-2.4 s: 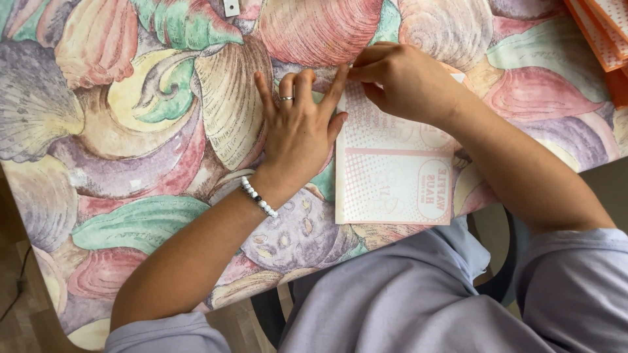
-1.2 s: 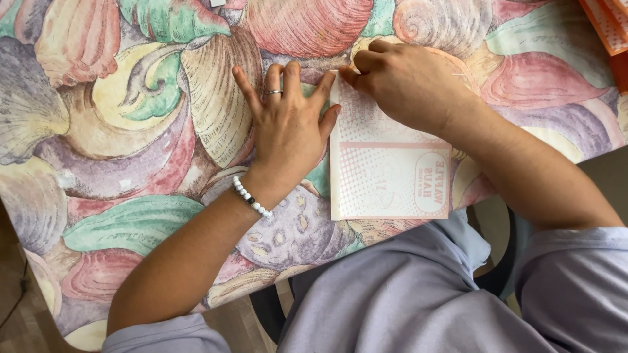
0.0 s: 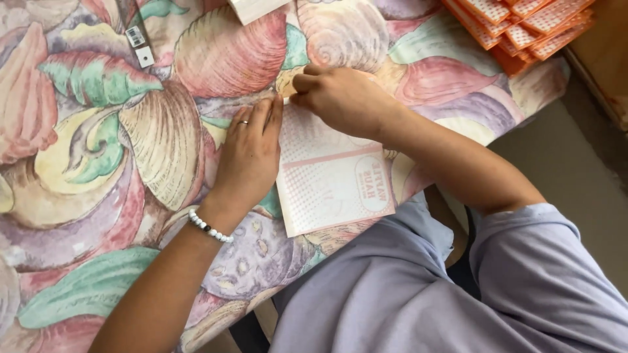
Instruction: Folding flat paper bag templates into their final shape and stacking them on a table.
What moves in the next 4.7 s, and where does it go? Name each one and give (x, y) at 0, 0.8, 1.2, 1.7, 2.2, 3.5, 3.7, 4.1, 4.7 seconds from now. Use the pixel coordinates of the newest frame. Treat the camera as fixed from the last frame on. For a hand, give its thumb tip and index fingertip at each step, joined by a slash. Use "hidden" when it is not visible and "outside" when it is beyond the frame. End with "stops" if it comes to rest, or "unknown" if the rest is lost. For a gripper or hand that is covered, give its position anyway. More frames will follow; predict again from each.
left hand: (270, 130)/(279, 93) (276, 135)/(284, 95) (279, 133)/(287, 94) (278, 134)/(286, 99) (283, 130)/(290, 96) (286, 125)/(292, 99) (278, 120)/(285, 101) (291, 126)/(295, 96) (297, 126)/(288, 97)
right hand: (296, 105)/(299, 103) (361, 84)/(360, 92) (363, 84)/(364, 91) (354, 94)/(358, 97) (359, 97)/(343, 93) (320, 106)/(311, 101) (327, 113)/(317, 103) (324, 115)/(314, 108) (367, 103)/(370, 101)

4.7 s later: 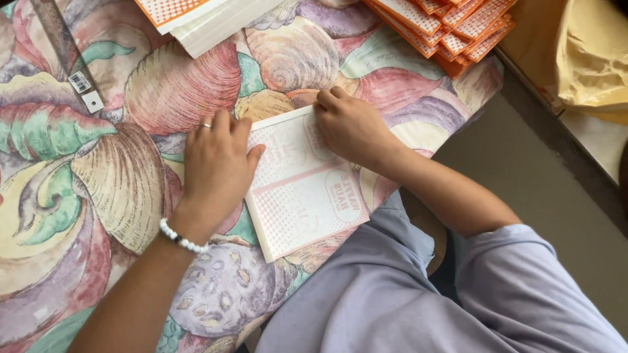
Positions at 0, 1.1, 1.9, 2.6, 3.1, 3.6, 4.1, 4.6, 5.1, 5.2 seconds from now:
orange and white Waffle Haus paper bag template: (300, 178) (331, 79) (285, 139) (282, 107) (268, 110) (244, 137) (262, 138) (262, 148) (264, 144) (266, 139)
left hand: (259, 153)/(246, 126) (258, 101)/(259, 92) (245, 100)/(238, 87) (221, 102)/(207, 91) (226, 106)/(211, 93) (210, 107)/(210, 88) (234, 115)/(194, 74) (249, 123)/(229, 103) (227, 113)/(222, 118) (222, 110)/(218, 116)
right hand: (324, 122)/(327, 119) (352, 74)/(368, 66) (367, 147)/(337, 64) (294, 93)/(306, 37) (295, 114)/(298, 47) (279, 172)/(269, 137) (295, 141)/(295, 80) (287, 119)/(295, 109) (306, 117)/(315, 82) (309, 117)/(322, 95)

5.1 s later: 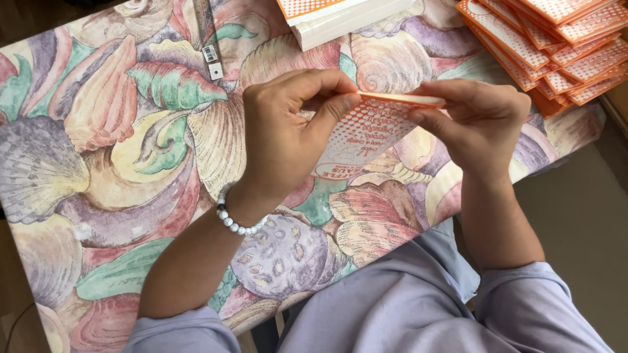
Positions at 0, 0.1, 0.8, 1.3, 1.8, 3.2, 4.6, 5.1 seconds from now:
orange and white Waffle Haus paper bag template: (371, 127) (374, 124) (378, 131) (387, 129) (382, 134) (382, 139) stops
left hand: (360, 91)/(353, 95) (356, 88)/(352, 93) (349, 84)/(348, 88) (358, 92)/(355, 96) (338, 94)/(336, 101) (347, 171)/(354, 143) (347, 174)/(354, 132) (352, 172)/(356, 130)
right hand: (407, 115)/(427, 84) (410, 115)/(429, 97) (439, 135)/(462, 87) (450, 113)/(455, 112) (374, 103)/(393, 61) (366, 173)/(360, 171) (425, 129)/(419, 122) (413, 174)/(406, 165)

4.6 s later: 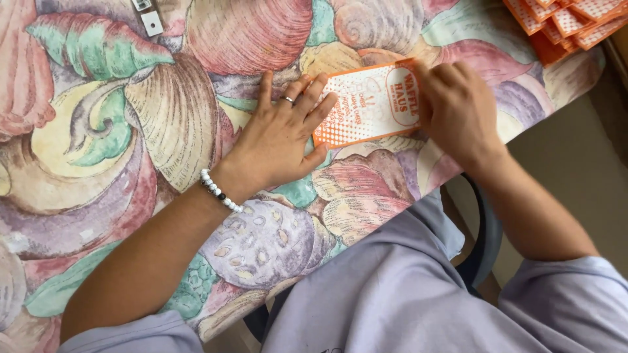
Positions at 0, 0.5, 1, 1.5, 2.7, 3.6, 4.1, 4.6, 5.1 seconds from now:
orange and white Waffle Haus paper bag template: (365, 104) (369, 105) (363, 105) (367, 104) (434, 4) hidden hidden hidden hidden
left hand: (330, 147)/(335, 95) (336, 145)/(337, 94) (334, 147)/(339, 92) (329, 94)/(322, 81) outside outside outside outside outside
right hand: (416, 87)/(410, 80) (405, 143)/(397, 132) (377, 94)/(353, 64) (419, 87)/(396, 75) outside outside unknown

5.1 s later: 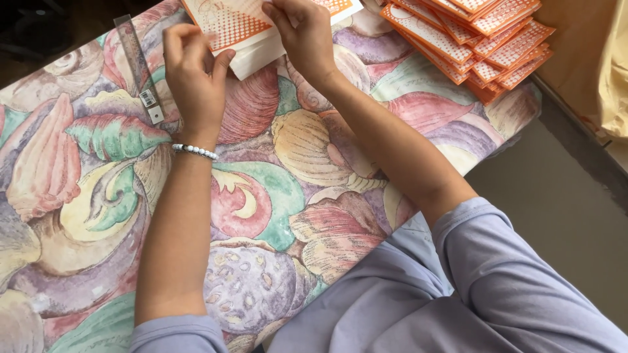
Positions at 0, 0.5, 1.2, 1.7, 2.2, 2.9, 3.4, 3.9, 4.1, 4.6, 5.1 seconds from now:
orange and white Waffle Haus paper bag template: (257, 14) (245, 21) (277, 70) (310, 116) (314, 107) (315, 107) (320, 107) (320, 100) (321, 103) (317, 106) (302, 113)
left hand: (233, 43)/(210, 33) (227, 44)/(223, 43) (265, 68)/(257, 63) (256, 100)/(242, 80) (248, 106)/(238, 77) (243, 109)/(241, 98) (251, 113)/(260, 118) (256, 115)/(262, 114) (258, 117)/(264, 119) stops
right hand: (265, 5)/(271, 17) (247, 36)/(253, 30) (285, 64)/(281, 18) (373, 87)/(392, 46) (371, 99)/(381, 76) (368, 103)/(386, 62) (362, 106)/(387, 60) (364, 100)/(385, 83) (364, 101)/(385, 82) (380, 91)/(402, 57) (316, 58)/(317, 59)

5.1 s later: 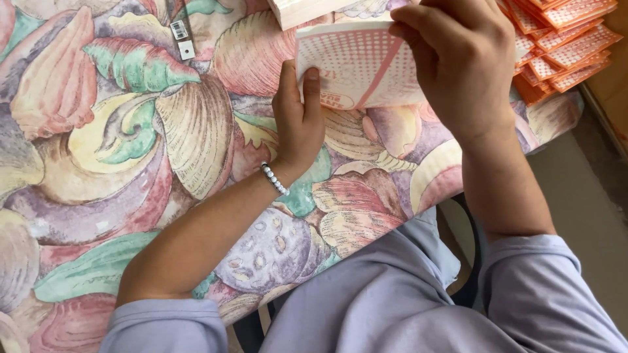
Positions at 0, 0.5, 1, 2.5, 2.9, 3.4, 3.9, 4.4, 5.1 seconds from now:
orange and white Waffle Haus paper bag template: (378, 67) (390, 168) (360, 160) stops
left hand: (312, 73)/(317, 77) (243, 121)/(274, 104) (304, 115)/(303, 110) (292, 111)/(294, 117) (292, 114)/(288, 133) (284, 120)/(283, 141) (285, 121)/(284, 143) (277, 122)/(268, 137) (314, 148)/(317, 112)
right hand: (401, 10)/(400, 11) (377, 91)/(377, 94) (340, 106)/(338, 106) (358, 108)/(347, 109) (351, 118)/(342, 113) (354, 121)/(340, 115) (360, 116)/(326, 115) (357, 116)/(319, 116) (347, 117)/(346, 114)

